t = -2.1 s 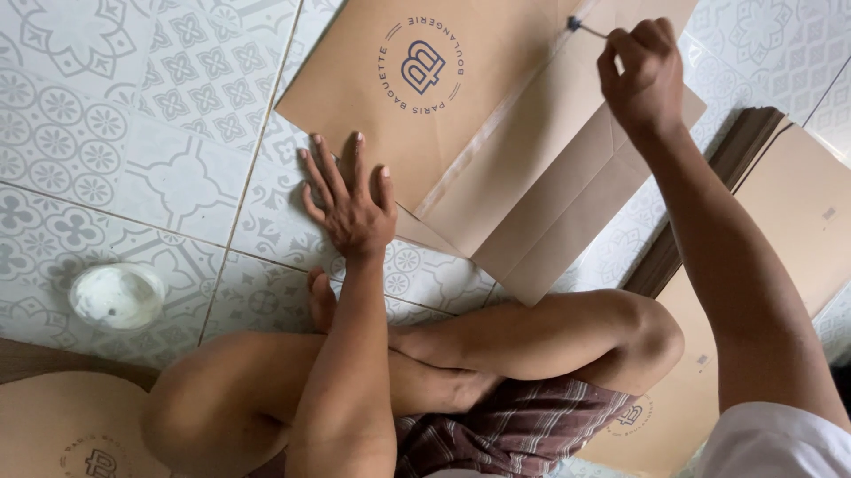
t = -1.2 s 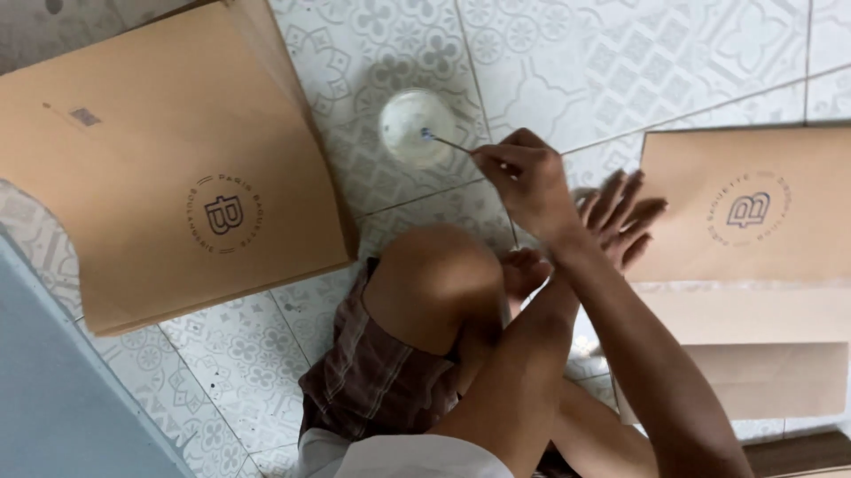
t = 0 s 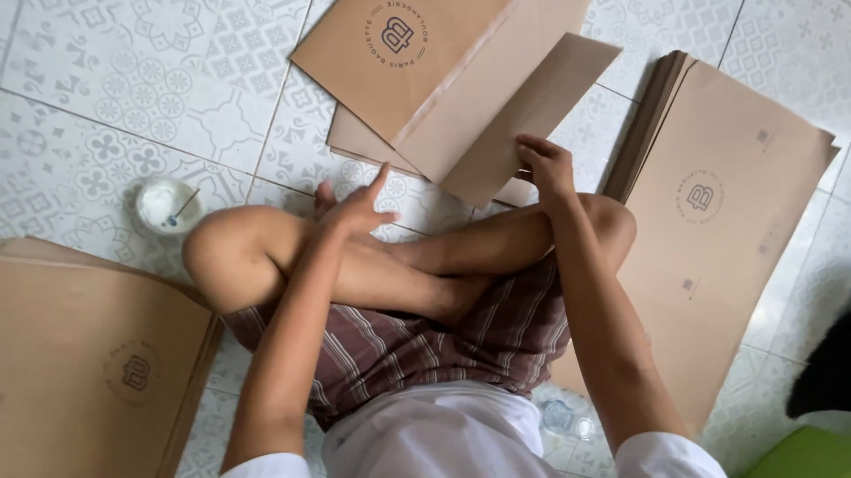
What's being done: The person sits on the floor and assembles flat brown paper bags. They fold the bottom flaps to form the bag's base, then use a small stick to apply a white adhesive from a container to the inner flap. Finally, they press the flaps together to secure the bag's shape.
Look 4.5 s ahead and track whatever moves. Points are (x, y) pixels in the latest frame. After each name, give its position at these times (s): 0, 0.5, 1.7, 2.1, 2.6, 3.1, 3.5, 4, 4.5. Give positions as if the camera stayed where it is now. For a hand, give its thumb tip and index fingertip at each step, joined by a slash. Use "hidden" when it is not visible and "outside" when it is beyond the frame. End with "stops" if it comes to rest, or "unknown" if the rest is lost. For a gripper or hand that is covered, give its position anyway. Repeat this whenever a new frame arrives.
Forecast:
brown paper bag with logo: (452, 80) (457, 91) (444, 67) stops
left hand: (400, 211)/(390, 154) (374, 173)/(395, 148) (342, 149)/(323, 121) (365, 156)/(364, 101) (359, 131)/(337, 111) (346, 114)/(336, 111) stops
right hand: (522, 146)/(523, 135) (450, 187)/(464, 164) (531, 142)/(539, 149) (504, 146)/(508, 102) (410, 151)/(404, 116) (408, 148)/(401, 115) (408, 148)/(401, 115) (407, 147)/(400, 114) (395, 148)/(394, 110)

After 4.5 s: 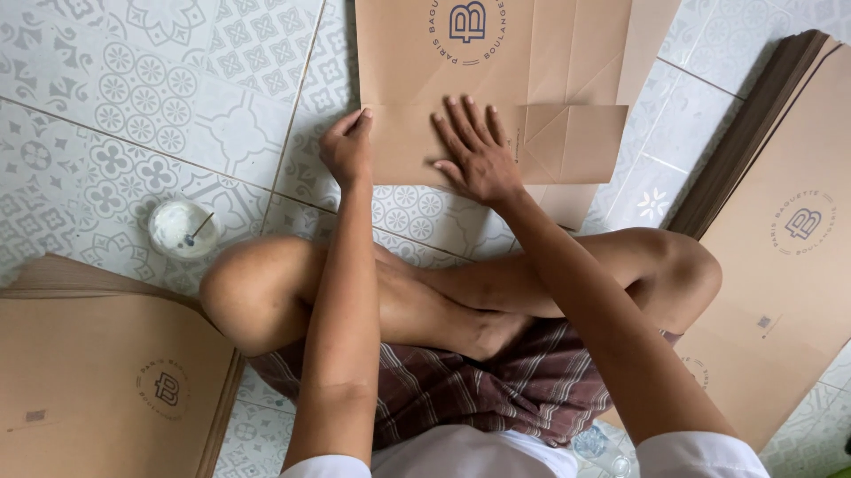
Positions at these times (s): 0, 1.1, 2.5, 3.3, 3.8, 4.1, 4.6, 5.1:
right hand: (430, 163)/(430, 116) (364, 164)/(369, 115) (364, 163)/(367, 115) (372, 165)/(373, 113) (522, 129)/(551, 71) (596, 120)/(617, 105) (612, 106)/(626, 103) (614, 108)/(617, 112)

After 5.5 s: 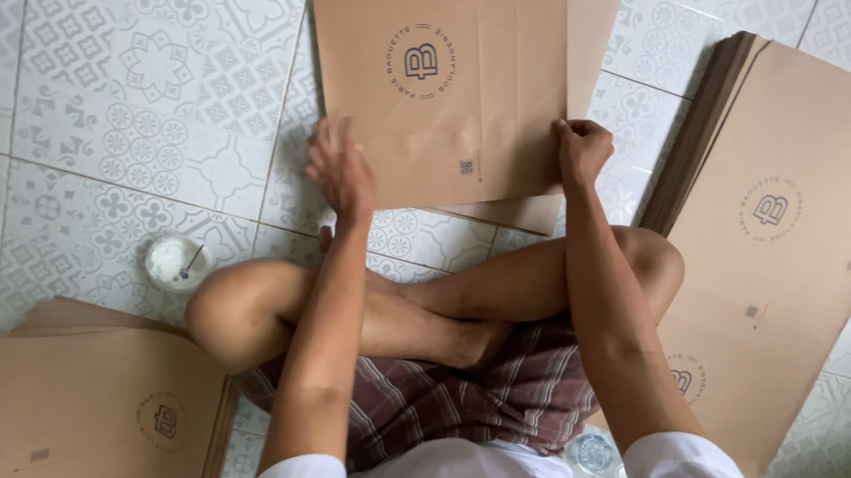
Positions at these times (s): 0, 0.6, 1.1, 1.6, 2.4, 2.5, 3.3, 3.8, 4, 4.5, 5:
brown paper bag with logo: (445, 90) (440, 91) (437, 93) (439, 92) (444, 89) (447, 86) (455, 97) (425, 90) (414, 91) (401, 128) (438, 115)
left hand: (364, 149)/(358, 123) (455, 175)/(453, 141) (446, 169)/(445, 136) (398, 160)/(378, 125) (320, 143)/(307, 136) (342, 142)/(325, 136) (390, 187)/(343, 175) (392, 190)/(374, 178) (393, 187)/(372, 171) (422, 205)/(390, 182) (417, 214)/(361, 186)
right hand: (558, 122)/(563, 126) (542, 124)/(556, 109) (438, 187)/(446, 137) (492, 151)/(526, 109) (556, 126)/(581, 115) (556, 132)/(573, 125) (549, 159)/(559, 162) (520, 186)/(519, 180) (531, 179)/(529, 176) (504, 210)/(502, 201) (524, 191)/(527, 173)

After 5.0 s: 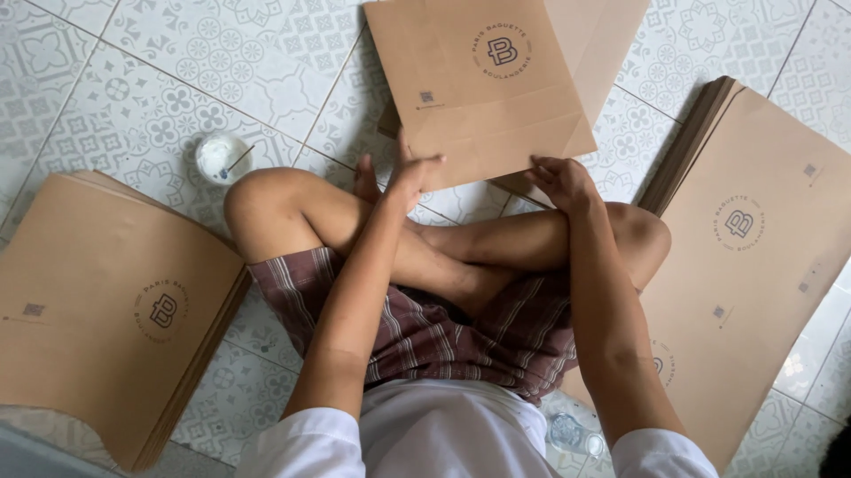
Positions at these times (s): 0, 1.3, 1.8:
brown paper bag with logo: (481, 80) (415, 151) (299, 188)
left hand: (450, 152)/(404, 127) (308, 215)/(328, 196) (195, 292)/(158, 250)
right hand: (538, 165)/(541, 155) (536, 155)/(529, 141) (448, 165)/(440, 146)

